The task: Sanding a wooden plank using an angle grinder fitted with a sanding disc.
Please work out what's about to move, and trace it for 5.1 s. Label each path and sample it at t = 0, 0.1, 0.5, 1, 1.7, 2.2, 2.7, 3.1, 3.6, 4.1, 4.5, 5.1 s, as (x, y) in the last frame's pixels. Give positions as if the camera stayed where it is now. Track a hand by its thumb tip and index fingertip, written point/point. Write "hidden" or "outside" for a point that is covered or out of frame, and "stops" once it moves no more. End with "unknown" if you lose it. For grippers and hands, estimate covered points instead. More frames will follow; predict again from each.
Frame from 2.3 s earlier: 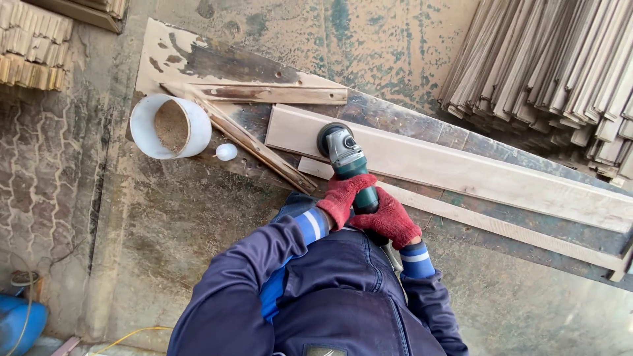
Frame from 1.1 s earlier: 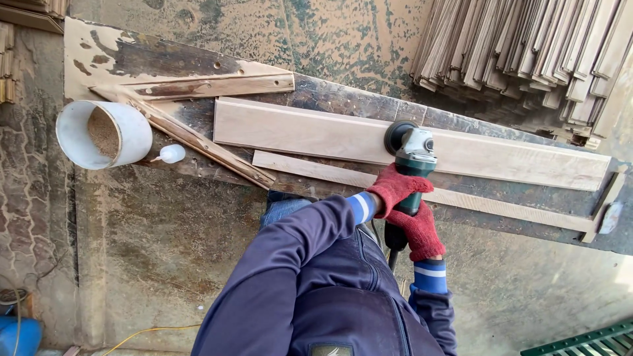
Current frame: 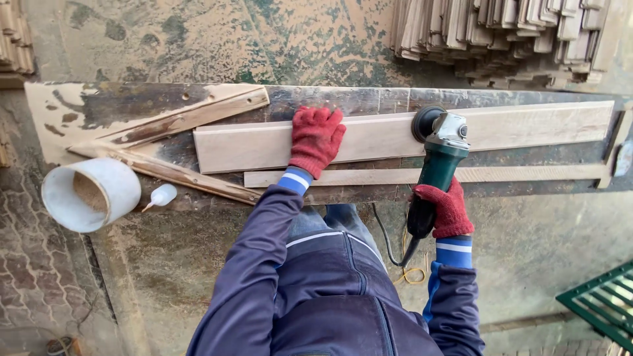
green angle grinder with sanding disc: (440, 164) (438, 170) (445, 188) (359, 184) (443, 184) (371, 197) (369, 189) (385, 172) (405, 166) (316, 184) (375, 181) (353, 189)
left hand: (345, 127)/(340, 115) (347, 135)/(342, 122) (292, 137)/(286, 116) (261, 133)/(260, 116) (260, 133)/(259, 118) (260, 132)/(259, 118) (259, 131)/(259, 117) (261, 132)/(260, 118) (259, 133)/(257, 117) (250, 133)/(249, 110) (250, 133)/(251, 111) (252, 134)/(253, 113)
right hand: (410, 191)/(427, 179) (407, 197)/(423, 186) (414, 208)/(429, 198) (330, 215)/(351, 192) (408, 207)/(428, 193) (347, 227)/(364, 200) (345, 218)/(363, 189) (362, 203)/(379, 173) (373, 194)/(393, 173) (288, 212)/(312, 181) (341, 200)/(365, 182) (323, 216)/(346, 190)

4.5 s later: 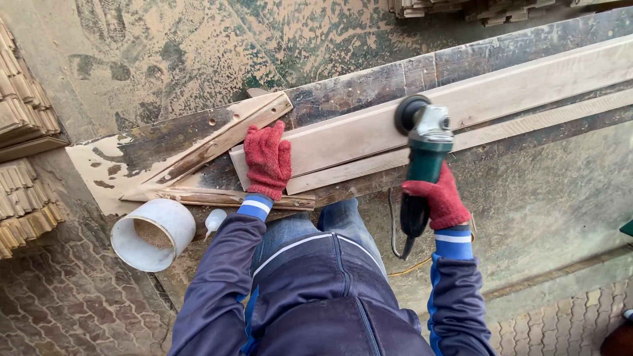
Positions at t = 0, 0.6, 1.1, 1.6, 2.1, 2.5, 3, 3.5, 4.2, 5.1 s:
green angle grinder with sanding disc: (426, 160) (405, 173) (421, 175) (412, 178) (407, 168) (392, 168) (368, 176) (396, 172) (431, 162) (370, 180)
left hand: (289, 142)/(284, 120) (291, 143)/(287, 121) (292, 142)/(288, 121) (292, 143)/(287, 122) (292, 143)/(288, 123) (291, 144)/(286, 124) (291, 145)/(284, 124) (290, 146)/(284, 124) (287, 146)/(283, 125) (251, 189)/(239, 177)
right hand: (396, 187)/(414, 162) (381, 207)/(396, 175) (398, 206)/(415, 178) (386, 209)/(403, 179) (382, 201)/(400, 171) (371, 204)/(386, 171) (348, 214)/(363, 178) (373, 202)/(390, 176) (405, 192)/(421, 172) (347, 215)/(365, 188)

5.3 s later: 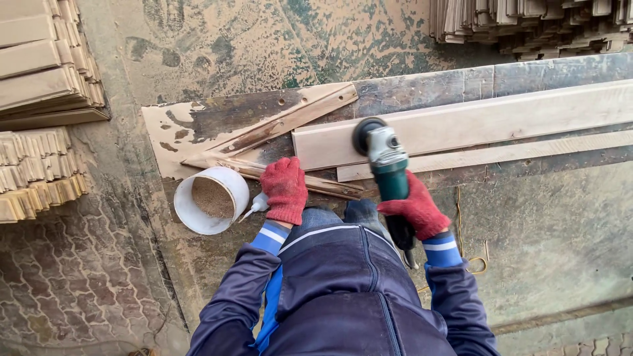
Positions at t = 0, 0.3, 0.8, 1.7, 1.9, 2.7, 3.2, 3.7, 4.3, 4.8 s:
green angle grinder with sanding disc: (390, 175) (364, 176) (411, 178) (422, 171) (353, 174) (576, 165) outside outside outside outside
wide pale wooden plank: (475, 121) (475, 121) (475, 121) (475, 121) (475, 121) (475, 121) (542, 49) outside (610, 14) (467, 118)
left hand: (300, 174)/(295, 163) (348, 202)/(341, 193) (434, 191)/(426, 173) (449, 181)/(430, 165) (399, 174)/(378, 166) (592, 158)/(559, 154) (556, 95)/(544, 42) outside outside/(626, 9) (502, 141)/(482, 127)
right hand: (371, 210)/(384, 177) (355, 213)/(362, 173) (396, 212)/(401, 184) (408, 206)/(412, 185) (355, 213)/(354, 174) (549, 186)/(556, 175) (632, 294)/(629, 289) (629, 305)/(631, 301) outside outside

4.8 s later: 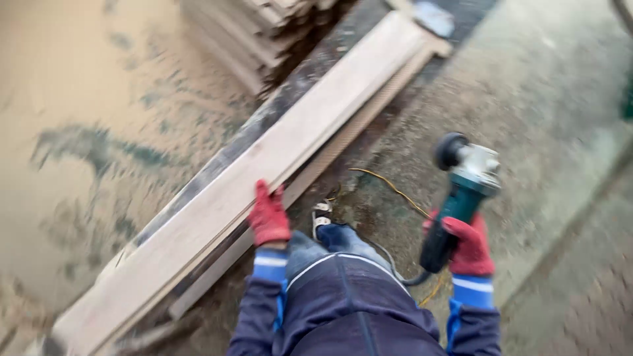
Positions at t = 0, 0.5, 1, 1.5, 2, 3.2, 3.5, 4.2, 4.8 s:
green angle grinder with sanding disc: (464, 200) (468, 174) (444, 202) (439, 202) (318, 217) (200, 272) (214, 247) (145, 308) (149, 292)
wide pale wooden plank: (252, 180) (285, 160) (272, 164) (286, 155) (267, 177) (273, 169) stops
left hand: (275, 188)/(261, 183) (305, 169)/(295, 161) (290, 170)/(266, 157) (299, 159)/(275, 138) (164, 303)/(136, 301) (205, 270)/(210, 258) (243, 260)/(238, 240) (175, 293)/(177, 282) (174, 286)/(173, 273)
right hand: (447, 223)/(448, 208) (492, 172)/(472, 165) (428, 230)/(427, 212) (424, 230)/(427, 212) (321, 253)/(312, 212) (221, 327)/(225, 295) (225, 306)/(228, 286) outside/(156, 333) (174, 335)/(177, 314)

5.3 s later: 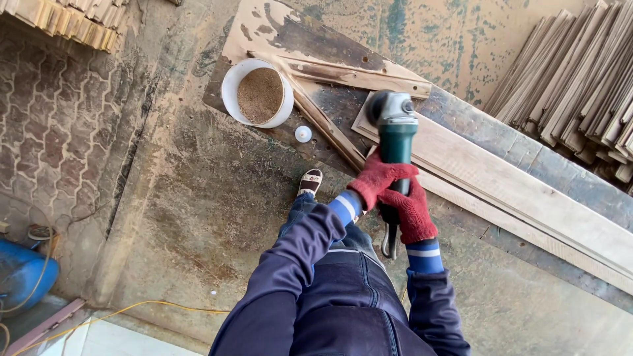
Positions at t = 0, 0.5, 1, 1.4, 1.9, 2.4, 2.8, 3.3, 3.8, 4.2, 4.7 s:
green angle grinder with sanding disc: (396, 141) (396, 160) (485, 187) (408, 152) (428, 158) (493, 202) (459, 196) (377, 160) (413, 167) (377, 145) (472, 184)
left hand: (417, 166)/(401, 149) (397, 165)/(398, 164) (481, 215)/(470, 192) (425, 179)/(412, 160) (443, 189)/(432, 167) (493, 231)/(484, 206) (463, 228)/(452, 205) (394, 187)/(383, 170) (425, 195)/(415, 173) (398, 168)/(386, 155) (477, 217)/(466, 194)
right hand: (381, 193)/(393, 182) (387, 206)/(399, 194) (446, 219)/(460, 215) (389, 205)/(402, 194) (399, 203)/(414, 195) (454, 237)/(466, 231) (420, 238)/(433, 231) (357, 211)/(369, 199) (385, 213)/(398, 206) (366, 198)/(379, 187) (433, 219)/(441, 218)

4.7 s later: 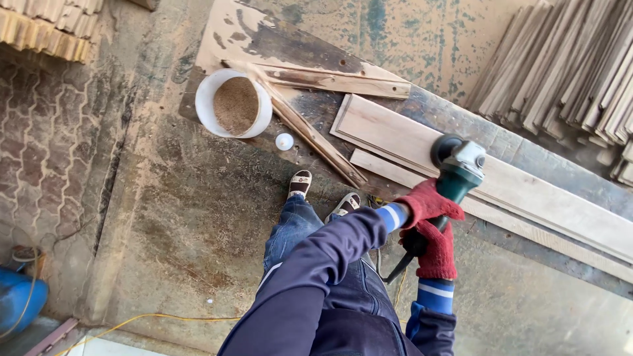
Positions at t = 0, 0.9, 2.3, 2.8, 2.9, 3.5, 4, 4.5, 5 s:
green angle grinder with sanding disc: (455, 183) (382, 163) (412, 156) (416, 165) (451, 178) (422, 178) (367, 160) (508, 204) (509, 202)
left hand: (462, 216)/(450, 192) (397, 185)/(387, 169) (424, 180)/(412, 160) (432, 191)/(419, 173) (463, 207)/(451, 187) (435, 207)/(423, 185) (380, 171)/(375, 167) (513, 233)/(495, 207) (524, 230)/(501, 206)
right hand: (419, 221)/(427, 219) (362, 213)/(376, 200) (386, 203)/(398, 196) (396, 216)/(408, 206) (423, 225)/(435, 217) (393, 225)/(407, 216) (349, 212)/(363, 201) (479, 250)/(489, 240) (481, 252)/(491, 234)

